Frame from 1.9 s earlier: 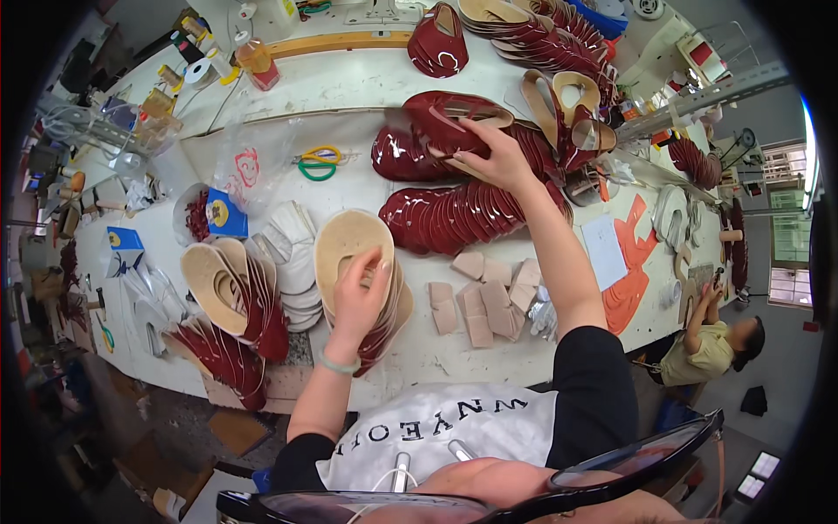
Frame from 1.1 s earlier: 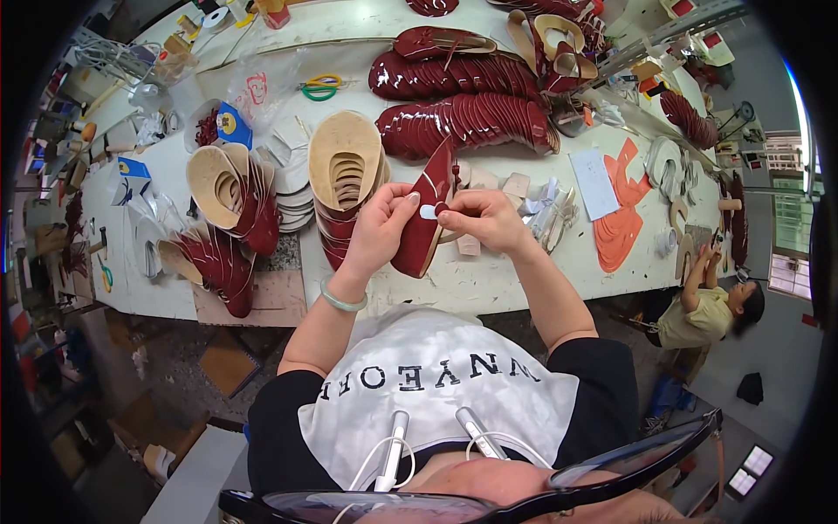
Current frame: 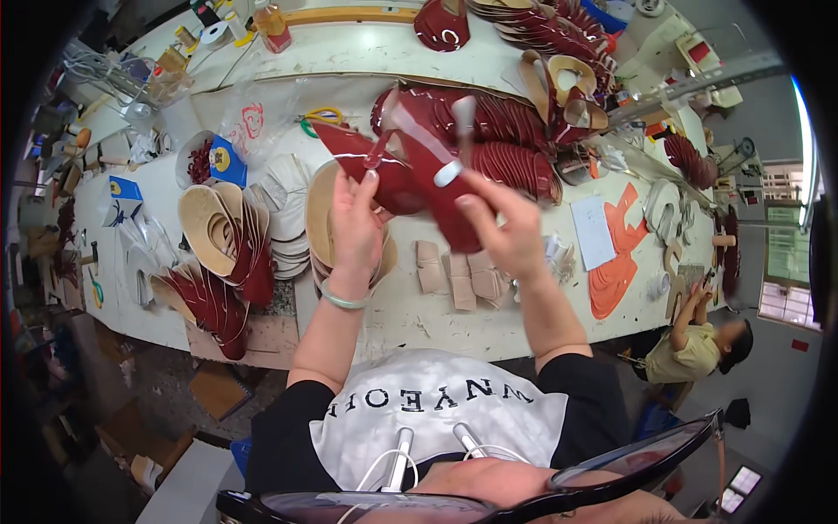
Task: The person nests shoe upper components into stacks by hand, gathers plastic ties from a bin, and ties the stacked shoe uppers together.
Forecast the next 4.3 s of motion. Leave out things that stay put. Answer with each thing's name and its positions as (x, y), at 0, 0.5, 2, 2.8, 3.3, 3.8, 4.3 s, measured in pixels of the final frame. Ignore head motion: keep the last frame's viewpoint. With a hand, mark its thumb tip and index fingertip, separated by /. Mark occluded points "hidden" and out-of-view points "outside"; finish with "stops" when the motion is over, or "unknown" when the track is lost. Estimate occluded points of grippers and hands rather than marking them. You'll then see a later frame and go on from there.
red shoe upper with strap: (432, 170) (435, 258) (446, 244) hidden hidden hidden hidden
red shoe upper with beige lining: (540, 85) (540, 85) (495, 102) (456, 318) (455, 270) (410, 218) hidden
red shoe upper with beige lining: (577, 118) (577, 118) (577, 118) (577, 118) (577, 118) (575, 117) (469, 301)
left hand: (366, 177)/(367, 157) (449, 288)/(445, 248) (394, 213)/(421, 199) (453, 351)/(457, 308) (454, 304)/(456, 269) (408, 243)/(415, 219) (442, 309)/(465, 281)
right hand: (467, 193)/(470, 168) (530, 247)/(532, 225) (554, 170)/(559, 148) (491, 322)/(481, 324) (526, 194)/(525, 195) (567, 133)/(574, 135) (477, 269)/(489, 267)

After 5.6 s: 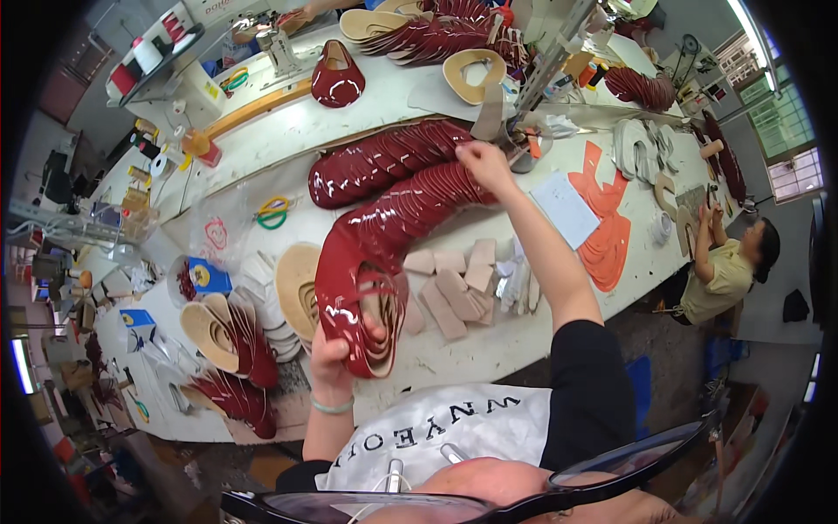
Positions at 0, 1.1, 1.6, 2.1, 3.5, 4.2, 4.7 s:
red shoe upper with beige lining: (474, 75) (406, 312) (389, 333) (368, 333) hidden hidden hidden
left hand: (343, 345)/(360, 312) (354, 374)/(388, 344) (337, 382)/(364, 375) (338, 391)/(351, 367) (405, 462)/(395, 461) (448, 511)/(451, 505) (448, 504)/(449, 497)
right hand: (457, 154)/(462, 159) (441, 278)/(444, 260) (445, 372)/(434, 364) (405, 384)/(413, 376) (412, 431)/(414, 424) outside/(381, 519) (369, 521)/(368, 517)

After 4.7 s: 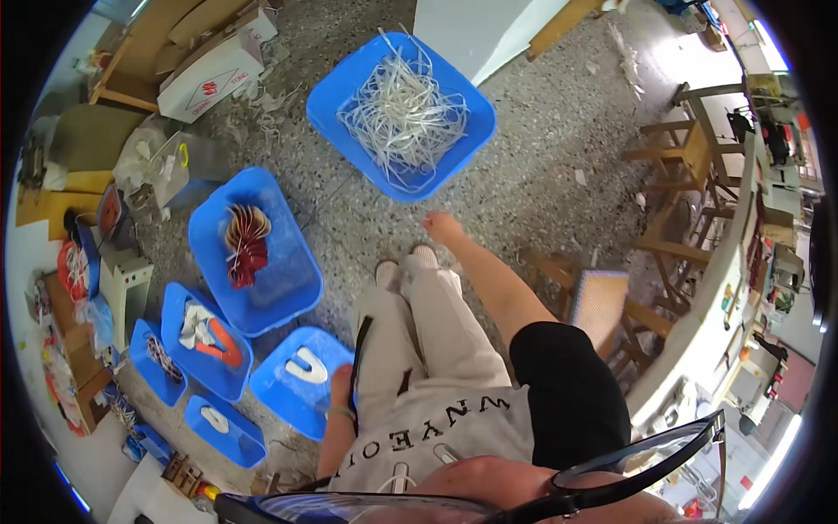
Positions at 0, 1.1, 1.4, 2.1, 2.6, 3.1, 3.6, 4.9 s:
white plastic tie: hidden (427, 362) (484, 424) outside outside outside outside outside
left hand: (346, 364)/(351, 368) (367, 246)/(377, 253) (367, 200)/(378, 211) outside outside (712, 380)/(716, 368) outside outside
right hand: (425, 223)/(427, 223) (482, 434)/(485, 418) (543, 508)/(541, 502) outside outside outside outside outside

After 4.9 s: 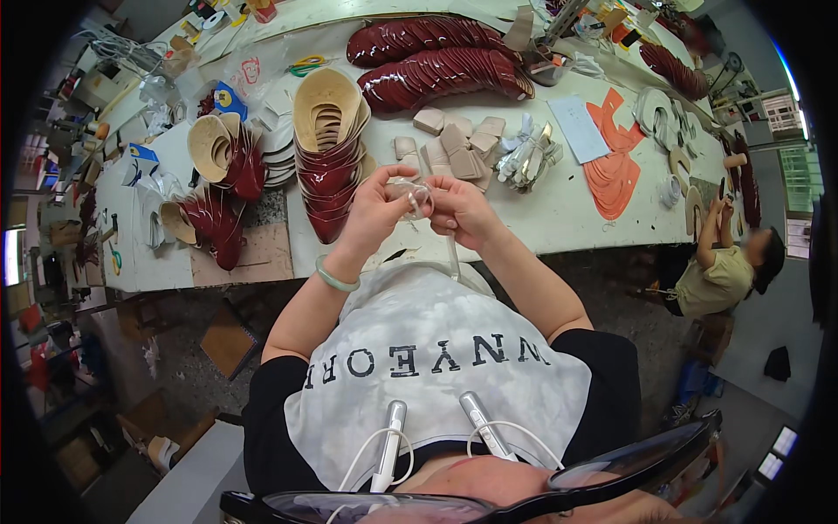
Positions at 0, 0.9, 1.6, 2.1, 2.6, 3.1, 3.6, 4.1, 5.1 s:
large stack of red shoe uppers: (330, 151) (330, 151) (330, 151) (330, 151) (330, 151) (330, 151) (330, 151) (340, 156) (360, 172)
white plastic tie: (416, 194) (418, 187) (418, 201) (429, 204) (496, 184) (417, 210) (378, 196) (340, 123) (277, 166)
left hand: (418, 189)/(418, 179) (402, 183)/(408, 187) (415, 197)/(415, 198) (402, 204)/(400, 199) (362, 245)/(374, 240) (400, 215)/(406, 224) (357, 216)/(365, 225) (339, 237)/(346, 231) (332, 223)/(342, 217)
right hand: (431, 185)/(425, 188) (433, 191)/(432, 178) (431, 203)/(426, 203) (465, 199)/(464, 205) (656, 144)/(655, 139) (427, 205)/(418, 174) (396, 191)/(384, 168) (350, 125)/(351, 129) (380, 168)/(379, 168)

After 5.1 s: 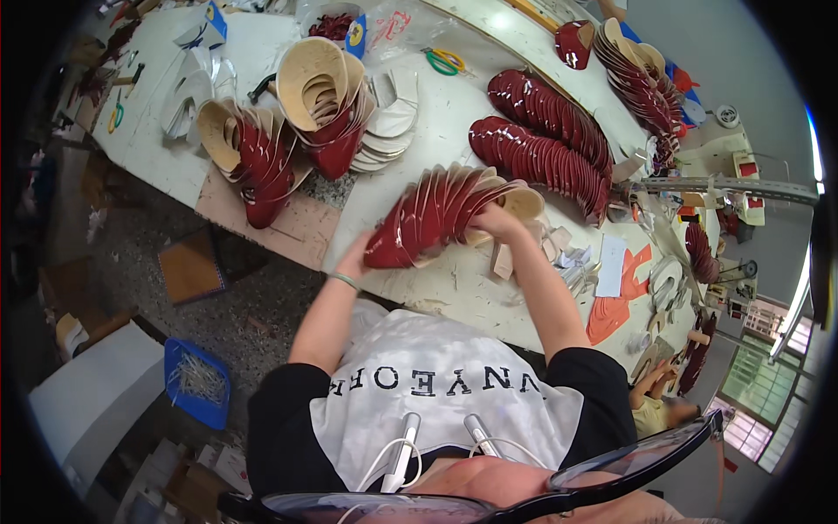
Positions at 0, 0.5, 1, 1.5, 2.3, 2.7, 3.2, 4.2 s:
short stack of red shoe uppers: (323, 102) (323, 102) (341, 99) (375, 132) (412, 174) (328, 158) stops
fanned stack of red shoe uppers: (249, 157) (249, 157) (249, 157) (249, 157) (249, 157) (249, 157) (263, 154) (333, 183)
white plastic tie: (383, 158) (334, 171) hidden hidden (377, 170) (324, 155) hidden hidden
left hand: (384, 233)/(393, 231) (312, 197)/(320, 193) (347, 181)/(352, 177) (325, 177)/(339, 169) (376, 186)/(371, 175) (321, 175)/(320, 165) (244, 207)/(256, 210) (284, 213)/(301, 207)
right hand: (463, 218)/(458, 213) (331, 218)/(330, 197) (335, 113)/(338, 112) (360, 162)/(351, 153) (483, 216)/(478, 209) (327, 185)/(332, 149) (237, 113)/(239, 112) (308, 203)/(306, 207)

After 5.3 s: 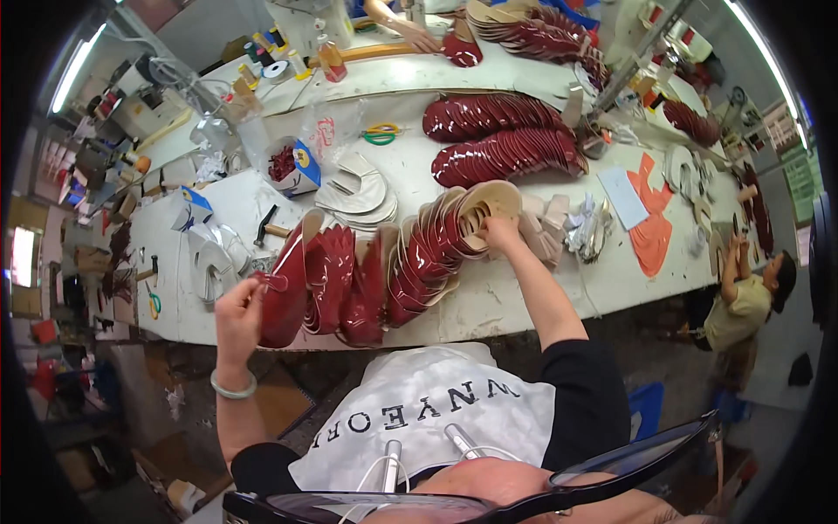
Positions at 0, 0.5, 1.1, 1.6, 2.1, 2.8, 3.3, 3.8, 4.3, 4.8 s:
fanned stack of red shoe uppers: (308, 279) (324, 281) (304, 262) stops
white plastic tie: (271, 282) (306, 243) (358, 236) (394, 231) (408, 258) (397, 244) (401, 242) (409, 229) (428, 231) (442, 216)
left hand: (261, 289)/(263, 294) (253, 240)/(263, 234) (417, 258)/(429, 252) (399, 242)/(404, 258) (399, 273)/(407, 267) (394, 240)/(389, 234) (380, 229)/(385, 227) (392, 190)/(407, 193) (365, 195)/(379, 194) (438, 220)/(441, 226)
right hand: (483, 235)/(487, 230) (484, 223)/(487, 221) (394, 257)/(388, 255) (317, 151)/(327, 132) (327, 197)/(329, 193) (402, 229)/(396, 224) (426, 244)/(424, 239) (414, 247)/(408, 236) (465, 207)/(457, 214) (452, 192)/(442, 204)

